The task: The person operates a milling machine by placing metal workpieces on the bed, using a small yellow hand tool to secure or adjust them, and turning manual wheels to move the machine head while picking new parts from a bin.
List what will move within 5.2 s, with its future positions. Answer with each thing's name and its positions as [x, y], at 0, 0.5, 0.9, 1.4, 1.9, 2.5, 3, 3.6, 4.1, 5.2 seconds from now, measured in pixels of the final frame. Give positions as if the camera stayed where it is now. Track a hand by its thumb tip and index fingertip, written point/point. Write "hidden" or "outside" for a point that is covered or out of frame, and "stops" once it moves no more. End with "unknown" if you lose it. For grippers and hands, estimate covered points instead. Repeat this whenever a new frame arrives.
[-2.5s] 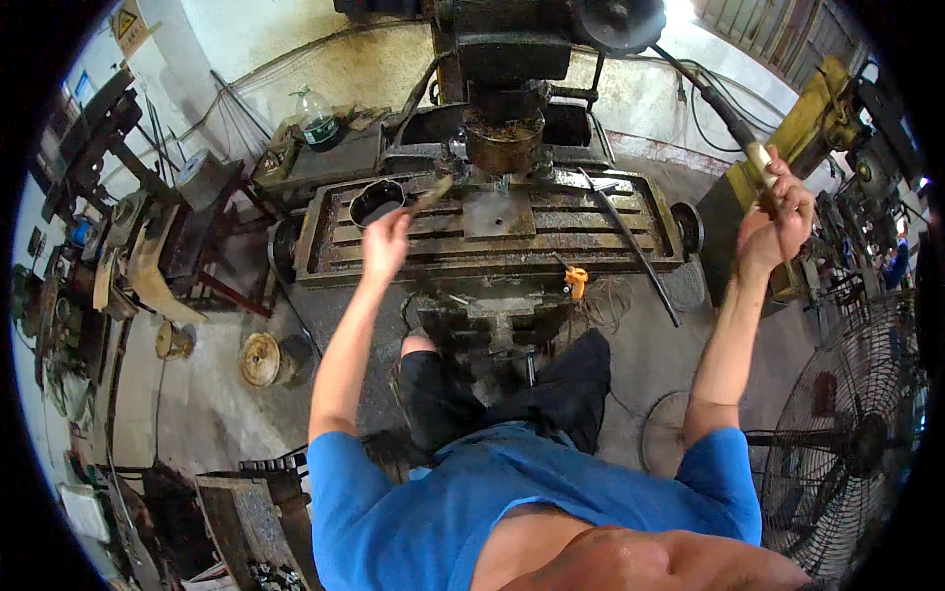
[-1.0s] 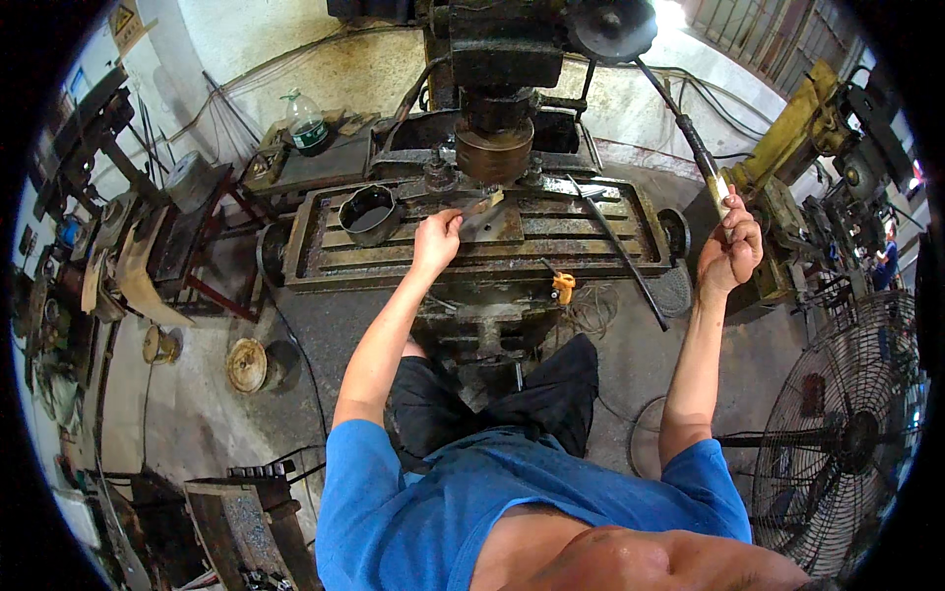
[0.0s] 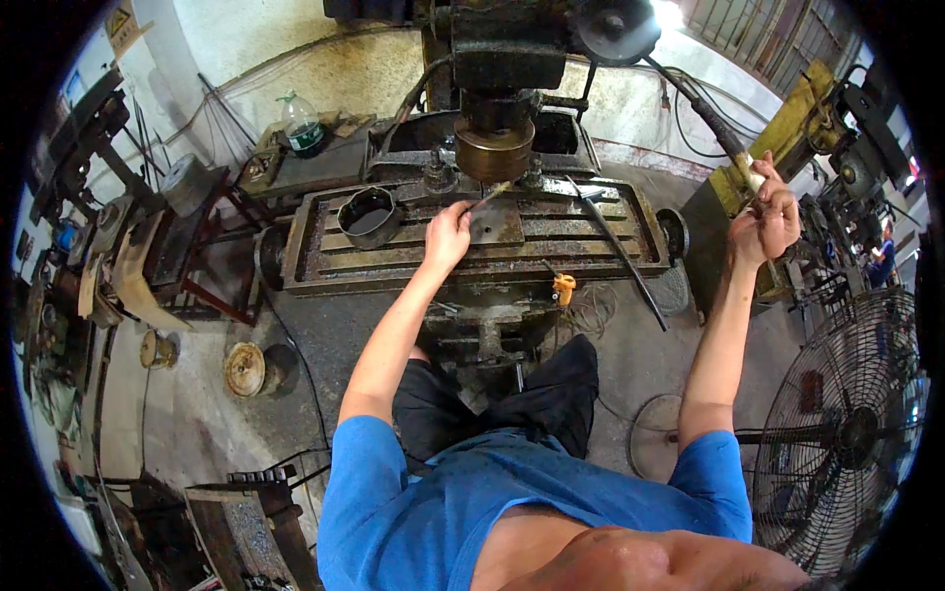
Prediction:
wooden-handled oil brush: [490, 197] [472, 196] [417, 200] [374, 200] stops
feed lever with pale handle: [719, 130] [743, 80] [747, 51] stops
yellow air blow gun: [564, 287] [564, 287] [564, 287] [565, 286] [562, 266] [472, 338] [375, 448] [389, 428] [344, 432] [560, 283]
small square metal workpiece: hidden hidden hidden hidden hidden hidden hidden [257, 589] [227, 442] [470, 214]
left hand: [468, 215]/[468, 206] [460, 207]/[458, 200] [396, 224]/[393, 215] [372, 231]/[360, 219] [263, 345]/[257, 325] [306, 403]/[299, 386] [254, 501]/[243, 490] [257, 572]/[257, 574] [214, 445]/[216, 439] [473, 225]/[465, 214]
right hand: [768, 203]/[767, 208] [820, 117]/[808, 116] [778, 176]/[783, 167] [561, 304]/[559, 298] [575, 298]/[579, 284] [515, 354]/[522, 337] [419, 437]/[418, 420] [437, 423]/[428, 407] [387, 430]/[381, 414] [565, 295]/[572, 293]

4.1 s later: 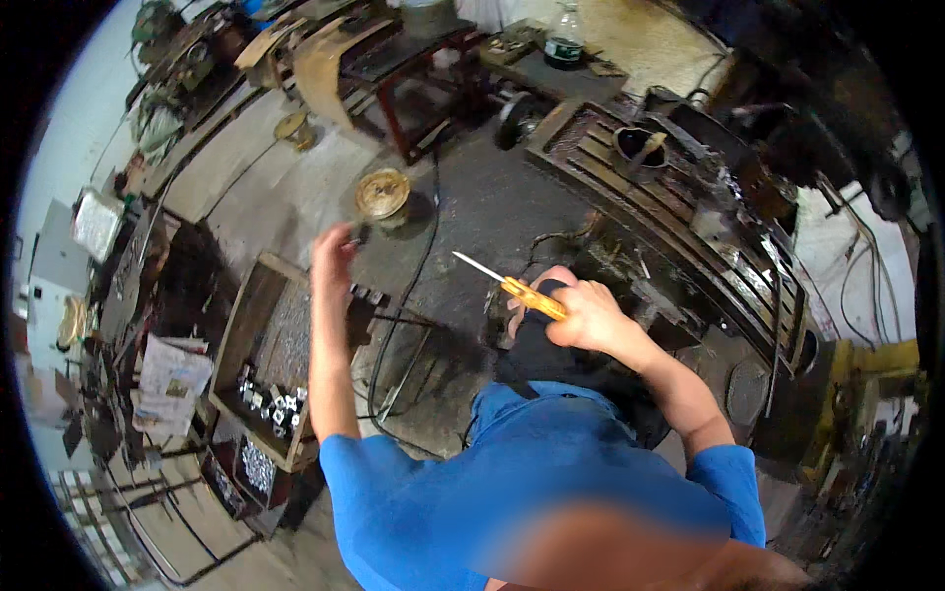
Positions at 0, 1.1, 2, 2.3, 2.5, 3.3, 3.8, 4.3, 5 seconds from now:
feed lever with pale handle: hidden hidden hidden [914, 291] [906, 299] [911, 296] [908, 297] [900, 309] [893, 296]
yellow air blow gun: [533, 300] [726, 317] stops
small square metal workpiece: [356, 235] [703, 213] [713, 204] [711, 201] [712, 201] [713, 203] [714, 202] hidden hidden
left hand: [341, 228]/[346, 225] [700, 223]/[699, 209] [713, 211]/[706, 198] [711, 211]/[700, 201] [711, 211]/[699, 202] [715, 212]/[701, 198] [714, 209]/[701, 197] [711, 210]/[701, 192] [684, 197]/[684, 186]
right hand: [561, 326]/[560, 309] [718, 330]/[721, 332] unknown

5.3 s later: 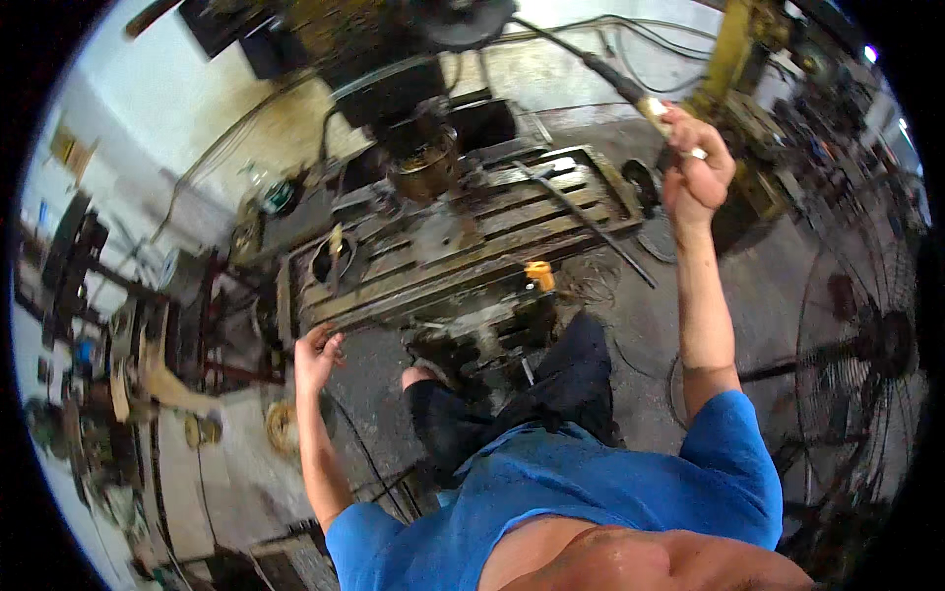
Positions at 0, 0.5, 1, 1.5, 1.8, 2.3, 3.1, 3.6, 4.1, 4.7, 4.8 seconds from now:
feed lever with pale handle: [622, 84] [614, 95] [623, 87] [630, 37] [641, 35] outside outside outside outside hidden hidden
yellow air blow gun: [539, 275] [539, 275] [539, 275] [539, 275] [539, 275] [539, 275] [539, 275] [562, 256] [384, 379] [466, 225] [486, 263]
small square metal workpiece: hidden hidden outside outside outside outside [280, 381] [300, 366] [318, 363] [362, 316] [392, 288]
left hand: [338, 336]/[334, 324] [268, 534]/[266, 533] outside outside outside outside [265, 392]/[272, 383] [305, 367]/[304, 358] [323, 369]/[305, 356] [380, 316]/[364, 313] [410, 288]/[389, 283]
right hand: [689, 162]/[681, 146] [689, 151]/[676, 132] [687, 113]/[676, 95] [714, 60]/[694, 45] [729, 50]/[717, 40] outside [576, 282]/[569, 272] [550, 285]/[542, 266] [421, 386]/[425, 371] [486, 245]/[497, 240] [516, 283]/[524, 273]

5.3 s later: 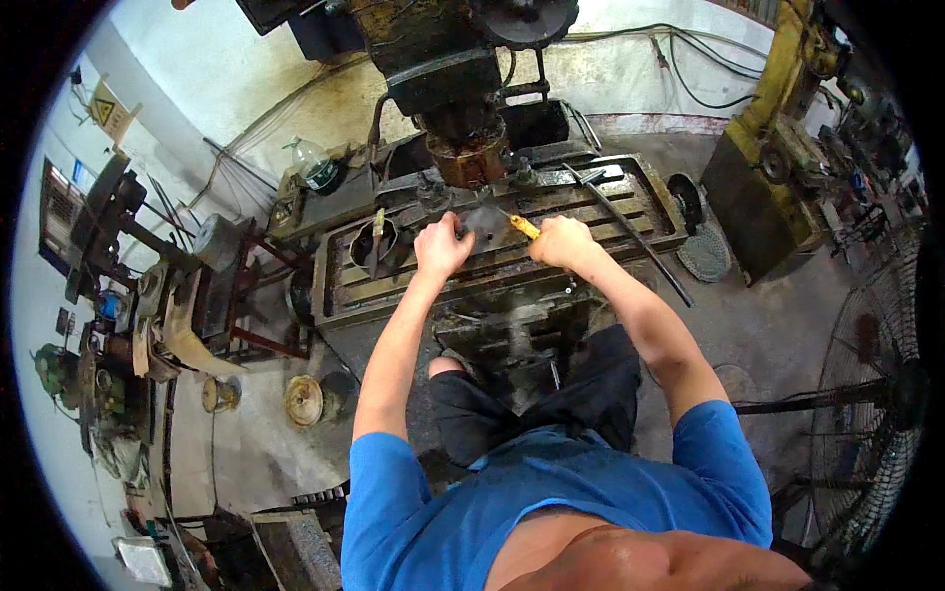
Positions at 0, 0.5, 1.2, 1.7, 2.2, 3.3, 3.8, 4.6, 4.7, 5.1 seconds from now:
wooden-handled oil brush: [376, 233] [376, 233] [376, 233] [376, 233] [376, 233] [376, 236] [372, 255] [350, 278] [344, 280] [454, 204]
feed lever with pale handle: hidden hidden hidden [696, 39] [696, 67] [686, 73] [682, 64] [678, 60] [683, 65] [685, 71]
yellow air blow gun: [526, 228] [596, 235] [576, 280] stops
small square metal workpiece: [461, 229] [485, 217] [478, 205] [479, 201] [479, 200] hidden hidden hidden hidden hidden
left hand: [469, 236]/[452, 232] [490, 226]/[477, 220] [481, 211]/[466, 205] [486, 207]/[470, 208] [486, 207]/[468, 211] [383, 260]/[364, 244] [359, 269]/[364, 260] [328, 294]/[328, 288] [329, 292]/[330, 287] [439, 218]/[439, 215]
right hand: [541, 250]/[551, 244] [599, 259]/[594, 256] [632, 254]/[621, 234] [814, 101]/[778, 52] [774, 140]/[760, 105] [751, 160]/[747, 120] [757, 147]/[751, 109] [754, 148]/[747, 106] [753, 151]/[746, 108] [751, 160]/[747, 119]

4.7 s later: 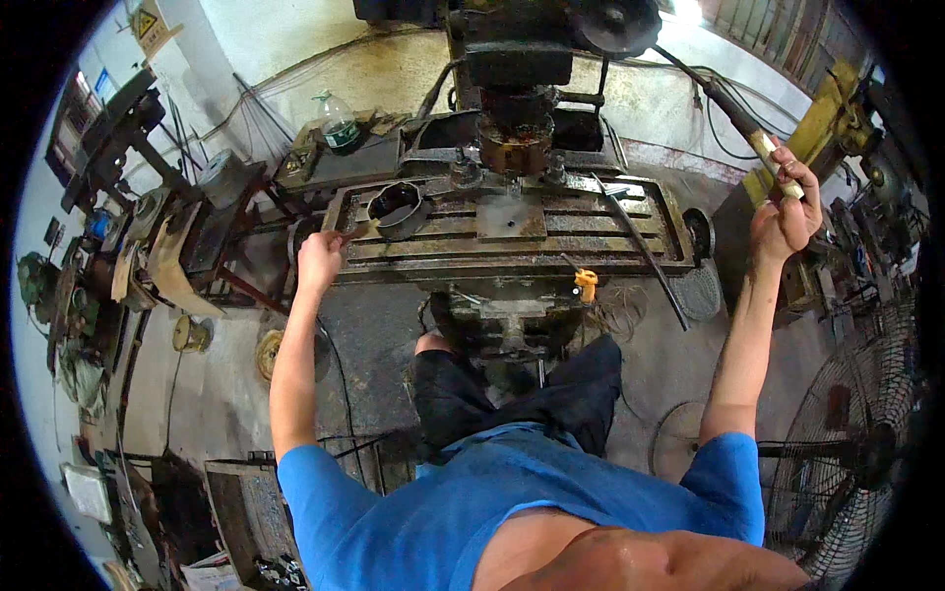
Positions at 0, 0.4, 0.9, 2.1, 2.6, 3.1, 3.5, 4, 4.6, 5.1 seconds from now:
wooden-handled oil brush: [359, 232] [484, 185] [497, 192] [398, 200] stops
feed lever with pale handle: [734, 112] [726, 113] [719, 125] [740, 155] [727, 152] [766, 98] [743, 44] [748, 21] stops
yellow air blow gun: [585, 284] [585, 284] [585, 284] [585, 284] [585, 284] [585, 284] [585, 284] [585, 284] [588, 288] [554, 247]
small square metal workpiece: hidden hidden hidden hidden [263, 571] [231, 503] [211, 432] [366, 290] [416, 287] [461, 259]
left hand: [342, 240]/[343, 236] [468, 193]/[468, 191] [480, 197]/[479, 195] [300, 297]/[283, 284] [266, 571]/[258, 570] [267, 559]/[262, 562] [200, 426]/[202, 429] [355, 278]/[362, 279] [408, 273]/[414, 281] [454, 253]/[453, 257]
right hand: [783, 200]/[785, 163] [780, 207]/[784, 172] [770, 220]/[773, 189] [760, 205]/[757, 184] [781, 157]/[781, 148] [815, 147]/[822, 123] [839, 75]/[831, 52] [630, 308]/[628, 293] [582, 319]/[576, 284] [567, 278]/[579, 271]

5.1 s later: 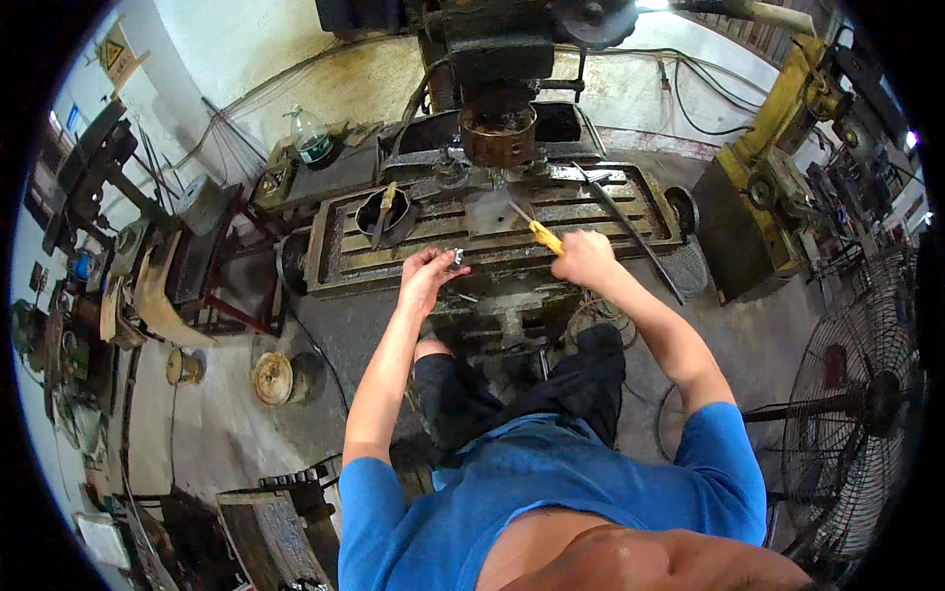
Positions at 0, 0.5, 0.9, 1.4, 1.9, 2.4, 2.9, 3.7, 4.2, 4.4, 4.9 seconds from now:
feed lever with pale handle: [734, 6] [734, 6] [728, 21] [720, 40] [712, 59] [707, 77] [710, 90] [689, 107] [701, 120] [694, 124] [716, 111]
yellow air blow gun: [546, 238] [572, 251] [582, 266] stops
small square metal workpiece: [456, 259] [492, 212] [492, 211] [497, 186] [495, 184] [493, 185] [493, 186] hidden hidden hidden hidden
left hand: [449, 253]/[448, 257] [491, 220]/[488, 210] [489, 216]/[489, 205] [498, 193]/[486, 188] [498, 192]/[481, 191] [498, 191]/[481, 194] [501, 192]/[481, 195] [341, 314]/[337, 301] [274, 571]/[273, 572] outside [298, 582]/[296, 583]
right hand: [562, 266]/[572, 259] [595, 270]/[593, 265] [586, 278]/[580, 270] [649, 262]/[645, 240] [814, 135]/[802, 100] [781, 159]/[784, 151] [773, 167]/[780, 159] [746, 178]/[744, 166] [751, 166]/[747, 149] [734, 163]/[743, 160] [750, 158]/[754, 139]

